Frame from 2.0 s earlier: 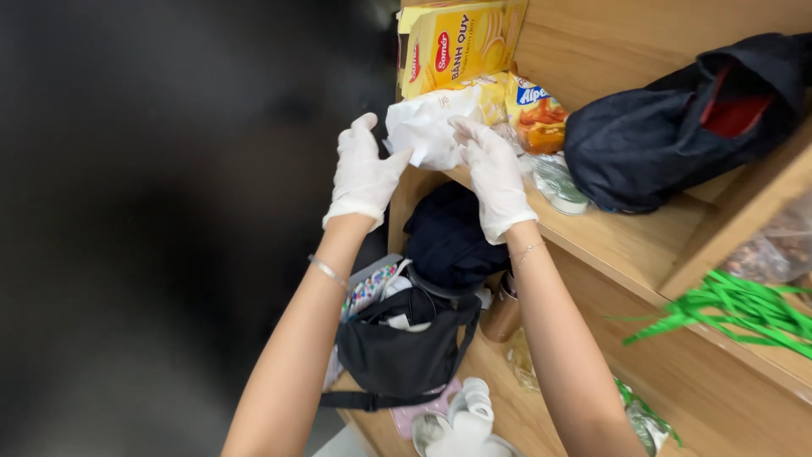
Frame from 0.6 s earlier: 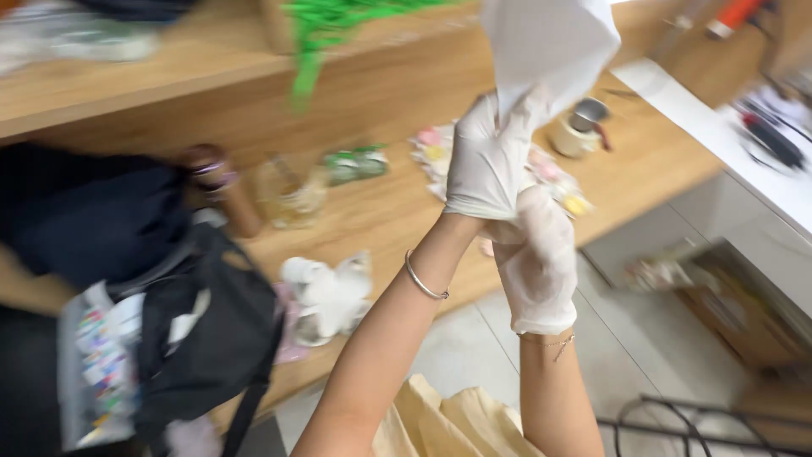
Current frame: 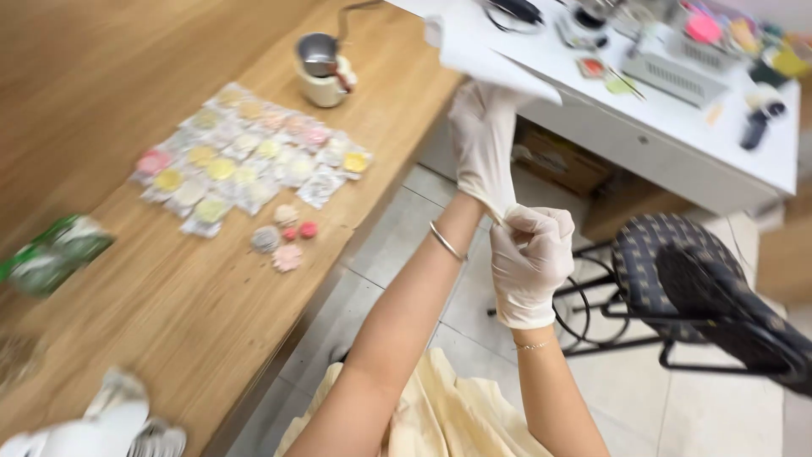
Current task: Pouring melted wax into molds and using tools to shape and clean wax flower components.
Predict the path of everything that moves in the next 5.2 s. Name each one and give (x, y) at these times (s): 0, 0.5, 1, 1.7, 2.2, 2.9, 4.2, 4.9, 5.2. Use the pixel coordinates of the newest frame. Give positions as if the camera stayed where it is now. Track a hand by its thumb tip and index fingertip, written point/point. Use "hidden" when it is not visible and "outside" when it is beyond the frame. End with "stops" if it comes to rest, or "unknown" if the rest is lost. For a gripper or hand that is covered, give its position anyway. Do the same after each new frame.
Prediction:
white paper tissue: (488, 61) (609, 33) (593, 30) (577, 27) (664, 7) (593, 4) (617, 13) outside outside
left hand: (512, 88)/(508, 92) (585, 28)/(591, 40) unknown
right hand: (504, 216)/(510, 220) (535, 109)/(534, 101) outside (600, 8)/(610, 6) (661, 21)/(663, 8) (589, 9)/(586, 14) (612, 26)/(606, 25) outside outside

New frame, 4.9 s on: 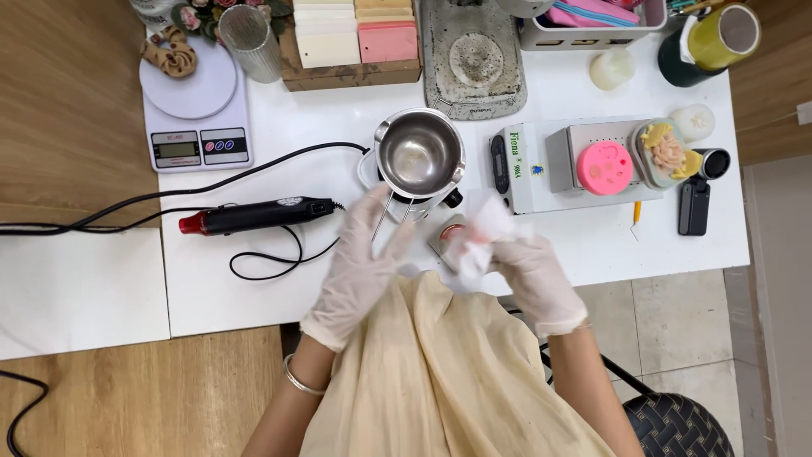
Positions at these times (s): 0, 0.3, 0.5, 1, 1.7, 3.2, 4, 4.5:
white paper tissue: (482, 235) (414, 245) (345, 272) (165, 264) (146, 214) hidden (149, 208) (149, 208)
steel melting pot with wire handle: (419, 154) (419, 154) (419, 154) (419, 154) (419, 154) (397, 156) (402, 161) (411, 161)
black heat gun with red nozzle: (258, 216) (258, 216) (258, 216) (258, 216) (258, 216) (195, 199) (310, 142) (384, 100)
left hand: (412, 225)/(377, 189) (395, 239)/(408, 220) (327, 263)/(327, 239) (160, 267)/(147, 264) (157, 217)/(162, 227) outside/(67, 171) (186, 112)/(225, 98) (401, 72)/(364, 54)
right hand: (494, 239)/(483, 223) (413, 245)/(403, 247) (369, 253)/(358, 223) (366, 201)/(361, 193) (392, 229)/(383, 219) (383, 234)/(371, 226) (384, 225)/(371, 226) (388, 228)/(374, 228)

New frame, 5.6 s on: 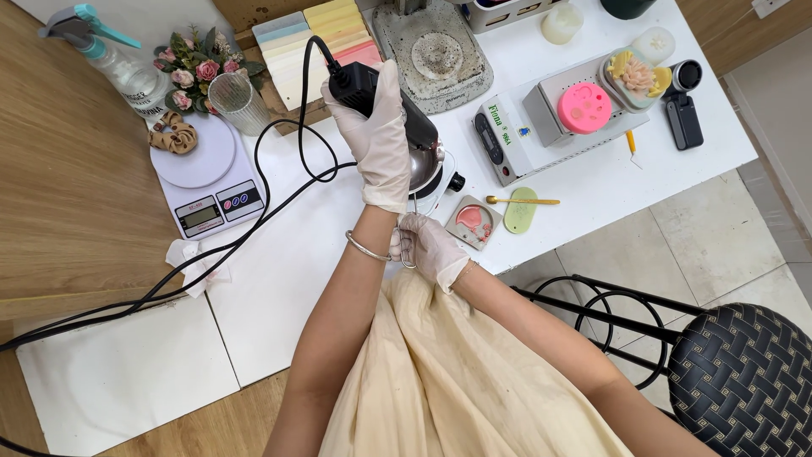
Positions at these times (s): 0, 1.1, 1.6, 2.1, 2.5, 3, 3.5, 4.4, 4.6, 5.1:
left hand: (384, 80)/(350, 66) (393, 72)/(362, 61) (396, 70)/(362, 58) (399, 73)/(366, 67) (394, 73)/(359, 66) (383, 75)/(356, 71) (383, 79)/(358, 80) (384, 72)/(361, 73) stops

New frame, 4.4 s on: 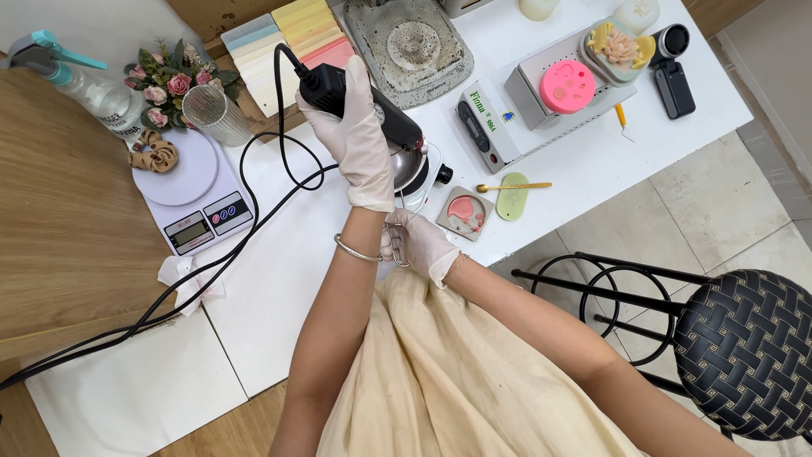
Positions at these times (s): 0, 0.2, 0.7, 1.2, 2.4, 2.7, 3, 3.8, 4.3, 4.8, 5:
black heat gun with red nozzle: (363, 105) (362, 100) (365, 104) (350, 88) (336, 87) (340, 86) (356, 75) (347, 111) (328, 108) (313, 102) (312, 114)
left hand: (352, 70)/(330, 73) (353, 67)/(329, 67) (359, 70)/(330, 70) (339, 47)/(316, 53) (346, 55)/(315, 55) (360, 55)/(329, 56) (388, 60)/(353, 41) (324, 67)/(305, 62) (343, 66)/(323, 65) (329, 65)/(315, 68) (322, 81)/(311, 90)

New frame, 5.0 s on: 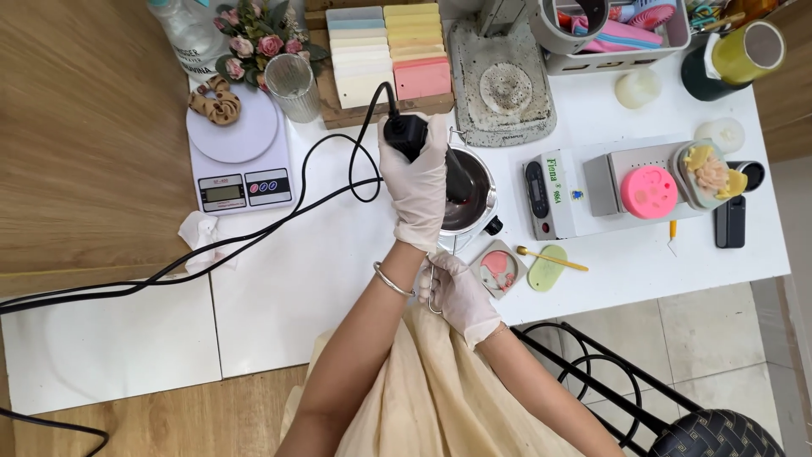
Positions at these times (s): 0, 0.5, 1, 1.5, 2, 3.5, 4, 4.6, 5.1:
white paper tissue: (204, 241) (204, 241) (204, 241) (200, 223) (476, 164) (482, 212) (502, 207) (498, 195) (489, 170)
steel melting pot with wire handle: (457, 189) (449, 191) (449, 191) (449, 191) (449, 191) (474, 191) (471, 190) (471, 194) (466, 190)
black heat gun with red nozzle: (429, 155) (314, 201) (283, 330) (279, 289) (286, 291) stops
left hand: (443, 119)/(426, 123) (353, 204)/(329, 192) (347, 317)/(326, 295) (338, 281)/(339, 265) (326, 305)/(317, 275) (468, 260)/(458, 257) (472, 258)/(466, 256) (477, 260)/(477, 264) (477, 259)/(478, 262)
right hand: (433, 257)/(425, 265) (468, 268)/(467, 284) (207, 206)/(211, 195) (198, 220)/(207, 214) (470, 171)/(469, 172) (481, 236)/(470, 218) (524, 218)/(512, 207) (485, 193)/(496, 190) (481, 166)/(500, 165)

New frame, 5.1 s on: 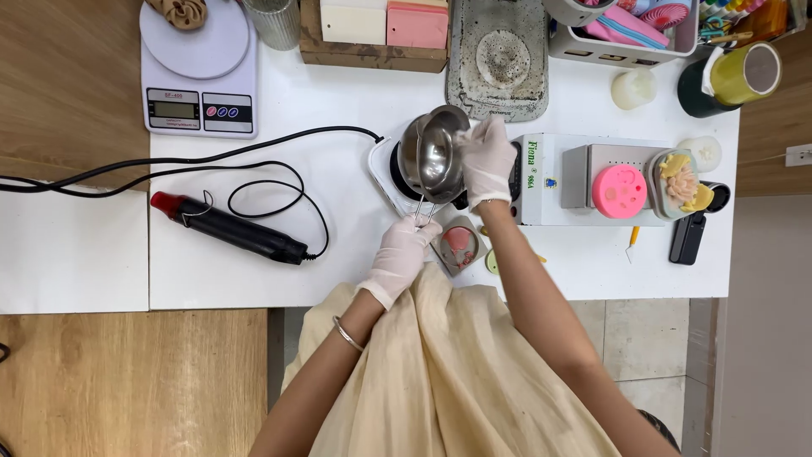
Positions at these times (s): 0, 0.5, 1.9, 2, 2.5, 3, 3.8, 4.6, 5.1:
white paper tissue: (467, 137) (490, 211) hidden hidden (464, 242) (456, 185) (422, 196) (451, 218) (459, 217)
steel melting pot with wire handle: (439, 154) (436, 152) (416, 147) stops
black heat gun with red nozzle: (231, 228) (231, 228) (231, 228) (231, 228) (235, 230) (147, 275) (179, 120) (357, 108) (375, 137)
small white electric hot plate: (405, 170) (405, 170) (410, 182) (407, 186) (384, 197) stops
left hand: (436, 227)/(437, 231) (434, 225)/(435, 228) (386, 205)/(368, 186) (372, 210)/(357, 188) (269, 266)/(273, 224) (186, 264)/(144, 243) (75, 114)/(88, 48) (411, 115)/(377, 72) (427, 144)/(400, 102)
right hand: (459, 131)/(479, 134) (489, 199)/(497, 201) (422, 213)/(431, 214) (419, 215)/(429, 216) (460, 229)/(454, 229) (444, 171)/(447, 163) (421, 189)/(413, 168) (453, 202)/(445, 185) (460, 219)/(454, 188)

